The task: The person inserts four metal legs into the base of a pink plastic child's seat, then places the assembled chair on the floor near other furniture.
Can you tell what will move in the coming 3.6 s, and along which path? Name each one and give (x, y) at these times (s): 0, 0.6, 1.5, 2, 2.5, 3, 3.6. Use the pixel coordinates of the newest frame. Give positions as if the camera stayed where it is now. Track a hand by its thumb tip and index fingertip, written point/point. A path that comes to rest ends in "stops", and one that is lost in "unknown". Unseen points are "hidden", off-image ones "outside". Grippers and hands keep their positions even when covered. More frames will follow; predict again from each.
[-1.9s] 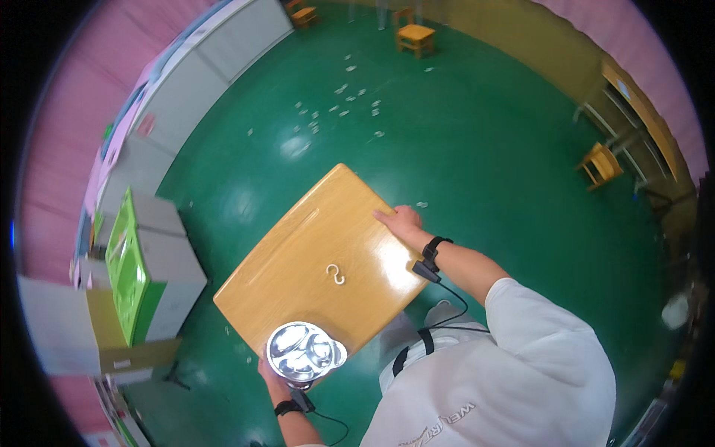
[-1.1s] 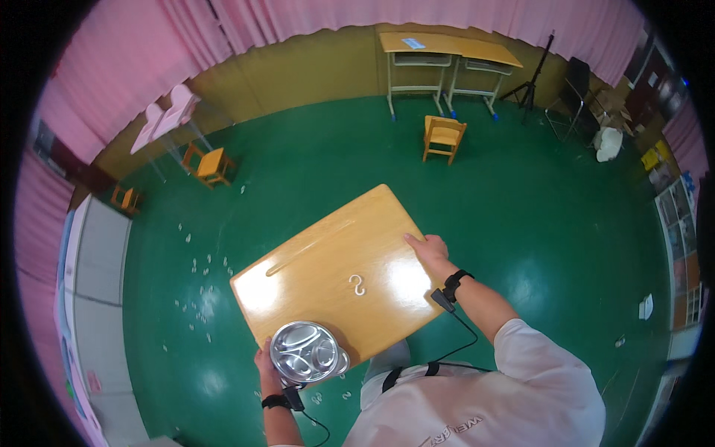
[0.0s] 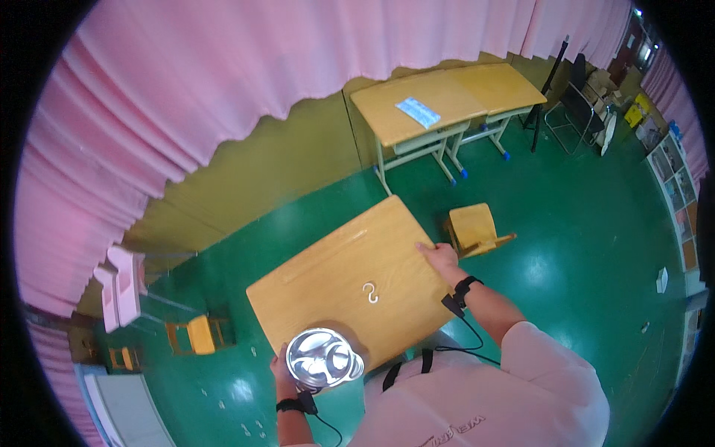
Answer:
wooden-top school desk: (349, 286) (346, 304) (314, 365) (267, 280) (297, 166) (338, 161) hidden
left hand: (285, 343)/(289, 347) (275, 356)/(277, 357) (240, 385)/(245, 386) (205, 325)/(213, 332) (207, 257)/(224, 262) (270, 378)/(282, 380) unknown
right hand: (422, 246)/(434, 256) (427, 265)/(438, 272) (442, 371)/(469, 364) (397, 307)/(401, 316) (397, 186)/(397, 215) (634, 370)/(626, 366) unknown

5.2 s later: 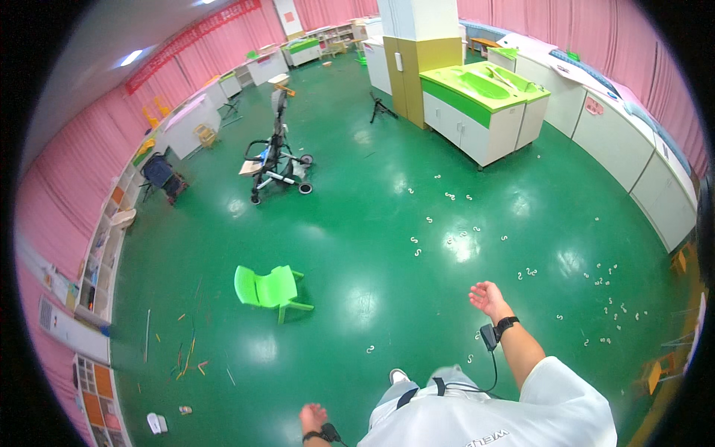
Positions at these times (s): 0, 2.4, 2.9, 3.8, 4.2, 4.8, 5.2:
left hand: (308, 400)/(312, 400) (238, 79)/(240, 81) (276, 68)/(276, 69) (279, 52)/(280, 53) (280, 51)/(280, 52) (288, 42)/(289, 43) (296, 32)/(297, 33)
right hand: (484, 280)/(478, 282) (311, 53)/(312, 55) (327, 40)/(327, 42) (322, 35)/(323, 36) (329, 30)/(330, 32) (324, 22)/(324, 23) (328, 22)/(328, 23)

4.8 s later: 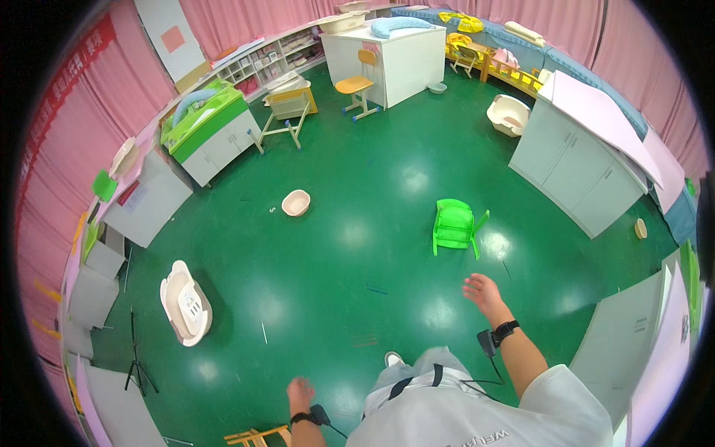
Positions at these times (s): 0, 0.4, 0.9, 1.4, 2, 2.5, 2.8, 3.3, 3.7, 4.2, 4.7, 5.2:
wooden-top school desk: (289, 104) (289, 104) (289, 104) (289, 104) (289, 104) (289, 104) (292, 104) (291, 107) (289, 98) (275, 102) (274, 110) (277, 116)
left hand: (297, 377)/(302, 377) (284, 252)/(287, 255) (266, 227)/(270, 229) (266, 126)/(269, 129) (276, 109)/(278, 112) (282, 106)/(283, 111) (293, 110)/(291, 117) (295, 110)/(294, 113) (294, 104)/(293, 107) (285, 110)/(283, 113) (285, 120)/(282, 124) (284, 131)/(285, 132)
right hand: (479, 275)/(474, 276) (436, 189)/(433, 192) (370, 111)/(369, 115) (374, 87)/(374, 91) (332, 70)/(333, 74) (317, 85)/(321, 91) (318, 98)/(320, 103) (317, 102)/(317, 103) (314, 92)/(314, 95) (298, 92)/(300, 96) (297, 97)/(298, 100) (299, 102)/(300, 106)

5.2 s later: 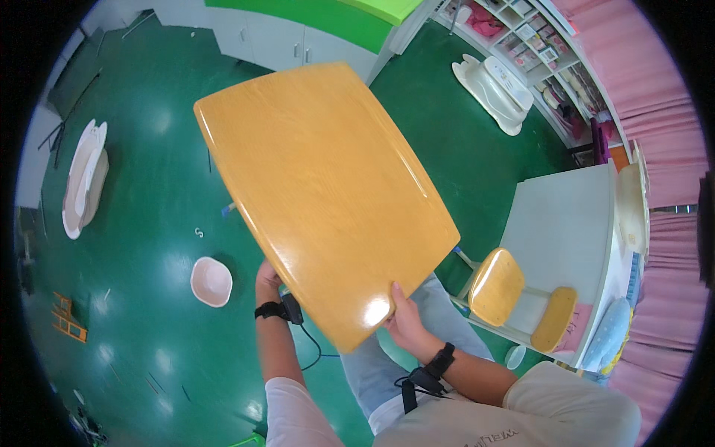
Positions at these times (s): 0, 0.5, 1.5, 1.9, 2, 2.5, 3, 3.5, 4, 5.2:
wooden-top school desk: (326, 199) (258, 243) (258, 230) (289, 222) (292, 240) (280, 221) (303, 187) (304, 195) (303, 219) (206, 437)
left hand: (284, 253)/(289, 248) (241, 364)/(257, 349) (287, 368)/(295, 363) (263, 194)/(266, 198) (240, 160)/(240, 166) (354, 334)/(365, 333) (336, 257)/(343, 266) (196, 212)/(196, 231) (208, 253)/(220, 265) outside
right hand: (393, 288)/(380, 287) (324, 337)/(318, 335) (351, 229)/(355, 224) (323, 229)/(326, 219) (327, 230)/(331, 221) (335, 193)/(338, 188) (403, 161)/(396, 177) (408, 167)/(410, 185) (391, 141)/(397, 156) (106, 376)/(115, 356)

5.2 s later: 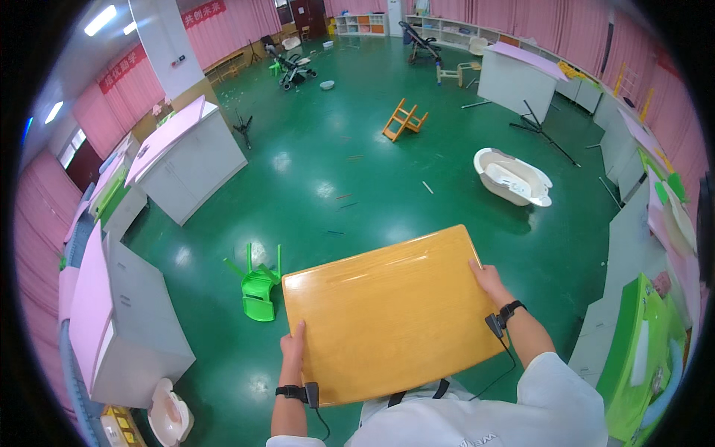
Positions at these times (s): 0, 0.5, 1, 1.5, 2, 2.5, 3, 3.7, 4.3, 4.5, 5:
wooden-top school desk: (391, 315) (332, 232) (298, 171) (280, 132) (271, 105) (264, 88) (257, 77) (248, 70) (244, 67) (244, 65) (240, 62)
left hand: (301, 323)/(304, 332) (256, 255)/(259, 267) (242, 193)/(244, 206) (240, 144)/(240, 154) (239, 115)/(240, 122) (238, 97)/(238, 103) (235, 85)/(235, 90) (231, 76)/(231, 80) (230, 73)/(230, 77) (230, 71)/(229, 74) (227, 67)/(227, 70)
right hand: (470, 261)/(474, 271) (386, 184)/(393, 197) (339, 132)/(347, 142) (316, 106)/(324, 114) (298, 86)/(304, 93) (286, 73)/(291, 78) (275, 65)/(280, 68) (262, 61)/(266, 64) (256, 58)/(259, 60) (256, 57)/(259, 58) (251, 55)/(253, 57)

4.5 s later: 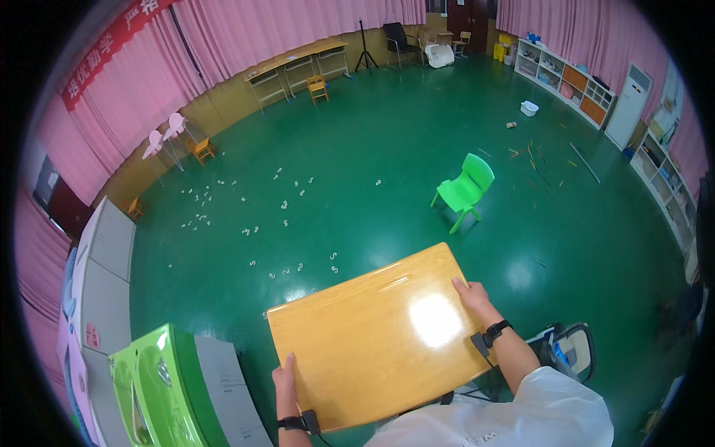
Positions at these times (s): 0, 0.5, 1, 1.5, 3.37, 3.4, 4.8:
wooden-top school desk: (375, 337) (345, 202) (316, 137) (299, 106) (228, 98) stops
left hand: (291, 357)/(291, 361) (278, 222)/(279, 232) (269, 152)/(269, 161) (264, 115)/(263, 123) (206, 108)/(207, 113) (207, 108)/(207, 112) (211, 113)/(212, 116)
right hand: (455, 282)/(465, 288) (399, 159)/(408, 170) (360, 109)/(368, 118) (330, 87)/(338, 94) (242, 85)/(247, 89) (243, 86)/(247, 90) (243, 92)/(244, 97)

